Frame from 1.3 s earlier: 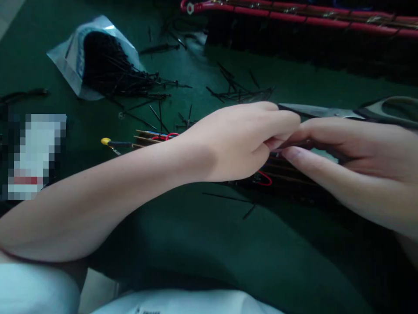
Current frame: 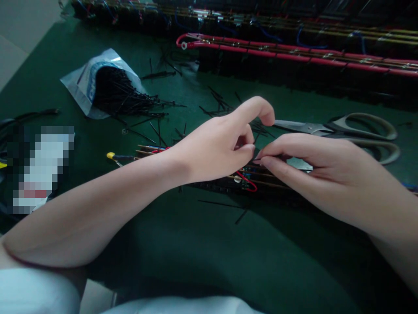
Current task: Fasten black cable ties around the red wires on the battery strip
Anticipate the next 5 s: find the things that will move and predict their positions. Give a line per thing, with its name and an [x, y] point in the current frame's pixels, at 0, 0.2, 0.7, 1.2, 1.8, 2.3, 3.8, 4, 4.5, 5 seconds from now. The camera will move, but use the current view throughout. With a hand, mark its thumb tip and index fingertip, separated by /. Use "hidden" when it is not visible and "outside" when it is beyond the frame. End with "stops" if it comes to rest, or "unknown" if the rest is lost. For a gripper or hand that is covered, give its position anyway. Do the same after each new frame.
black cable tie: [255, 157] [258, 156] [268, 150] [279, 142] [280, 143] [278, 145] [278, 148] [274, 149] [261, 161] hidden
left hand: [242, 147]/[271, 130] [247, 149]/[258, 155] [257, 150]/[255, 158] [258, 155]/[252, 162] [254, 155]/[249, 162] [254, 158]/[252, 162] [263, 144]/[262, 151] [264, 142]/[262, 151] [261, 140]/[269, 133] [256, 186]/[250, 198]
right hand: [258, 160]/[256, 169] [260, 157]/[259, 167] [267, 145]/[269, 156] [289, 120]/[283, 137] [292, 120]/[285, 139] [290, 125]/[277, 133] [280, 130]/[279, 145] [271, 139]/[275, 151] [260, 161]/[259, 167] [273, 163]/[268, 174]

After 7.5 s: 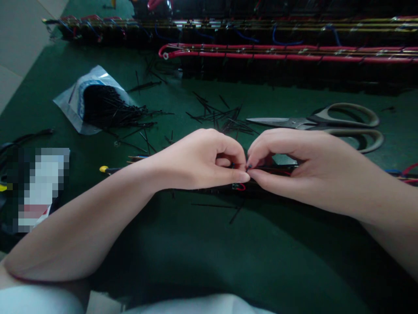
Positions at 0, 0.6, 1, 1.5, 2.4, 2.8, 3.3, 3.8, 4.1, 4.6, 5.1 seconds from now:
black cable tie: [248, 169] [246, 166] [247, 167] [246, 165] [247, 162] [248, 161] [247, 162] [247, 162] [246, 162] [242, 174] [238, 183]
left hand: [242, 175]/[236, 180] [242, 174]/[235, 177] [242, 174]/[234, 178] [242, 174]/[236, 178] [243, 170]/[234, 176] [243, 169]/[230, 175] [242, 169]/[231, 174] [242, 169]/[231, 174] [243, 167]/[230, 174] [232, 193]/[217, 208] [197, 196]/[212, 206]
right hand: [240, 175]/[254, 176] [243, 168]/[255, 176] [238, 167]/[257, 177] [239, 169]/[252, 176] [241, 161]/[251, 174] [247, 162]/[252, 173] [242, 161]/[249, 173] [242, 162]/[250, 173] [237, 165]/[248, 174] [239, 178]/[252, 178] [244, 158]/[251, 173]

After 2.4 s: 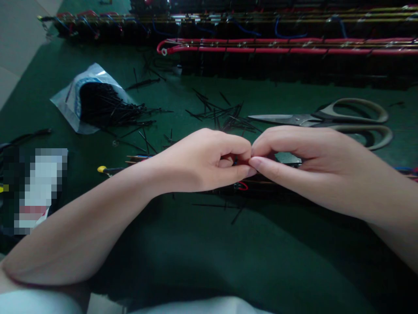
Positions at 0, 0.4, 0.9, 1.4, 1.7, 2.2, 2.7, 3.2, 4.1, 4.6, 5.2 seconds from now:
black cable tie: [250, 160] [250, 160] [250, 160] [249, 161] [249, 161] [244, 173] [240, 183] [241, 182] [246, 182] [248, 175] [251, 168]
left hand: [246, 169]/[236, 175] [245, 168]/[232, 174] [244, 168]/[233, 173] [244, 168]/[233, 174] [245, 166]/[232, 173] [234, 194]/[218, 209] [198, 196]/[213, 206] [213, 195]/[228, 206] [228, 197]/[224, 217] [241, 185]/[238, 195] [238, 172]/[232, 183]
right hand: [243, 160]/[254, 173] [249, 160]/[254, 172] [245, 160]/[251, 172] [245, 161]/[253, 172] [239, 164]/[251, 173] [242, 178]/[255, 178] [247, 156]/[254, 172] [247, 157]/[254, 173] [250, 171]/[248, 174] [251, 162]/[249, 172] [251, 170]/[248, 168]

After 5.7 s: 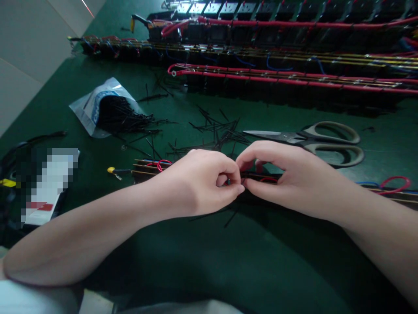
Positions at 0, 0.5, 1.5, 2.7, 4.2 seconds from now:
black cable tie: [242, 181] [240, 174] stops
left hand: [235, 184]/[231, 192] [238, 184]/[230, 192] [243, 179]/[232, 189] [244, 179]/[232, 187] [239, 183]/[232, 188]
right hand: [240, 178]/[236, 176] [240, 170]/[238, 173] [244, 174]/[241, 175] [245, 170]/[243, 171] [250, 173]/[248, 173]

